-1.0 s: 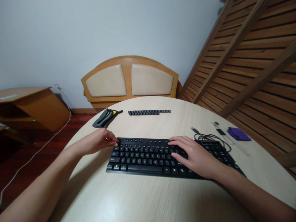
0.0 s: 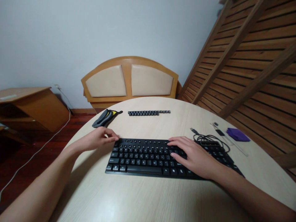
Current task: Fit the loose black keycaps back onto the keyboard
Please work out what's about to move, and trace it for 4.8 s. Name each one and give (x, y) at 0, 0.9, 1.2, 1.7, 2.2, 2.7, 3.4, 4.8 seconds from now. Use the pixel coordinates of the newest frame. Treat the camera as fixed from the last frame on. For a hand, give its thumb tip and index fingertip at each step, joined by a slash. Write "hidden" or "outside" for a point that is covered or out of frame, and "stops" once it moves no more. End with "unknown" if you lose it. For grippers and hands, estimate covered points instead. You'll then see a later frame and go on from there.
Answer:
black keycap: (130, 115) (130, 115) (126, 118) (123, 137) (123, 141) stops
left hand: (119, 139)/(119, 142) (129, 117)/(130, 113) (126, 120)/(126, 119) (124, 137)/(125, 139) (123, 141)/(125, 142) (124, 143)/(125, 143) (125, 143)/(123, 144) (125, 143)/(124, 146)

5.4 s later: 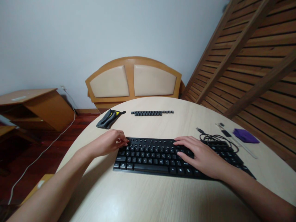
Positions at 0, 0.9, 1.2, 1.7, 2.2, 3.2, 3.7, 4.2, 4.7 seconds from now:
black keycap: (136, 115) (136, 115) (136, 115) (136, 115) (131, 120) (131, 139) (131, 140) (131, 142) (131, 144)
left hand: (129, 143)/(127, 147) (128, 143)/(127, 145) (131, 128)/(130, 130) (135, 118)/(137, 112) (130, 121)/(130, 120) (130, 141)/(131, 140) (130, 140)/(131, 141) (131, 143)/(132, 142) (132, 144)/(132, 144)

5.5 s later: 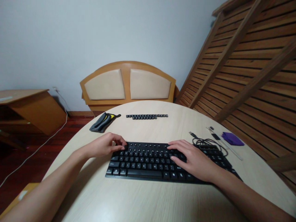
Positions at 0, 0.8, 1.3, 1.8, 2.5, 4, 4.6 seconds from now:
black keycap: (155, 118) (155, 118) (155, 118) (155, 118) (155, 118) (165, 144) (166, 149)
left hand: (125, 148)/(126, 148) (126, 148)/(126, 152) (127, 151)/(124, 152) (130, 146)/(127, 149) (138, 146)/(139, 144) stops
right hand: (172, 156)/(168, 150) (172, 157)/(168, 151) (171, 156)/(167, 151) (172, 156)/(168, 150) (173, 126)/(171, 126) (165, 146)/(164, 147) (166, 152)/(167, 150)

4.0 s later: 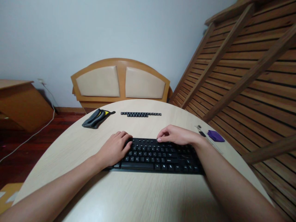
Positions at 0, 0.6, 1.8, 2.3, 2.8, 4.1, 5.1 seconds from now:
black keycap: (158, 139) (158, 144) (159, 144) (159, 144) (159, 145) (153, 144) hidden
black keycap: (147, 115) (147, 115) (147, 115) (147, 115) (147, 115) (147, 115) (155, 139)
left hand: (132, 141)/(132, 139) (132, 141)/(133, 139) (136, 147)/(134, 139) stops
right hand: (157, 141)/(157, 142) (159, 147)/(159, 145) (160, 146)/(159, 146) (160, 146)/(159, 146) (159, 146)/(159, 146) (147, 120)/(147, 113) (156, 142)/(154, 140)

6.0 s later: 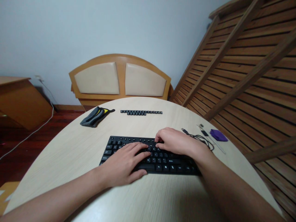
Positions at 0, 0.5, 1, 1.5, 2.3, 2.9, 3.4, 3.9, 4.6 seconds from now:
black keycap: (129, 114) (129, 114) (129, 114) (129, 114) (129, 114) (128, 114) (124, 120) (124, 139) (123, 142)
left hand: (146, 172)/(152, 155) (146, 171)/(152, 155) (146, 172)/(152, 155) (146, 172)/(152, 155) (138, 136)/(138, 133) (127, 116)/(128, 111) (123, 121)/(124, 120) (123, 139)/(126, 139) (122, 142)/(127, 141)

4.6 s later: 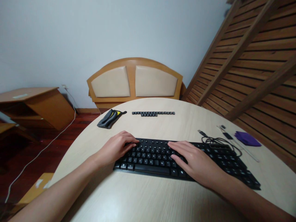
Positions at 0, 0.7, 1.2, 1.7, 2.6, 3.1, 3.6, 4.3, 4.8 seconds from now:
black keycap: (156, 115) (156, 115) (156, 115) (156, 115) (156, 114) (160, 124) (166, 142) (164, 146) (164, 146)
right hand: (172, 155)/(166, 146) (173, 155)/(166, 146) (173, 155)/(166, 145) (173, 155)/(167, 146) (157, 120)/(157, 113) (160, 125)/(160, 123) (166, 144)/(164, 144) (165, 146)/(164, 146) (166, 147)/(165, 147)

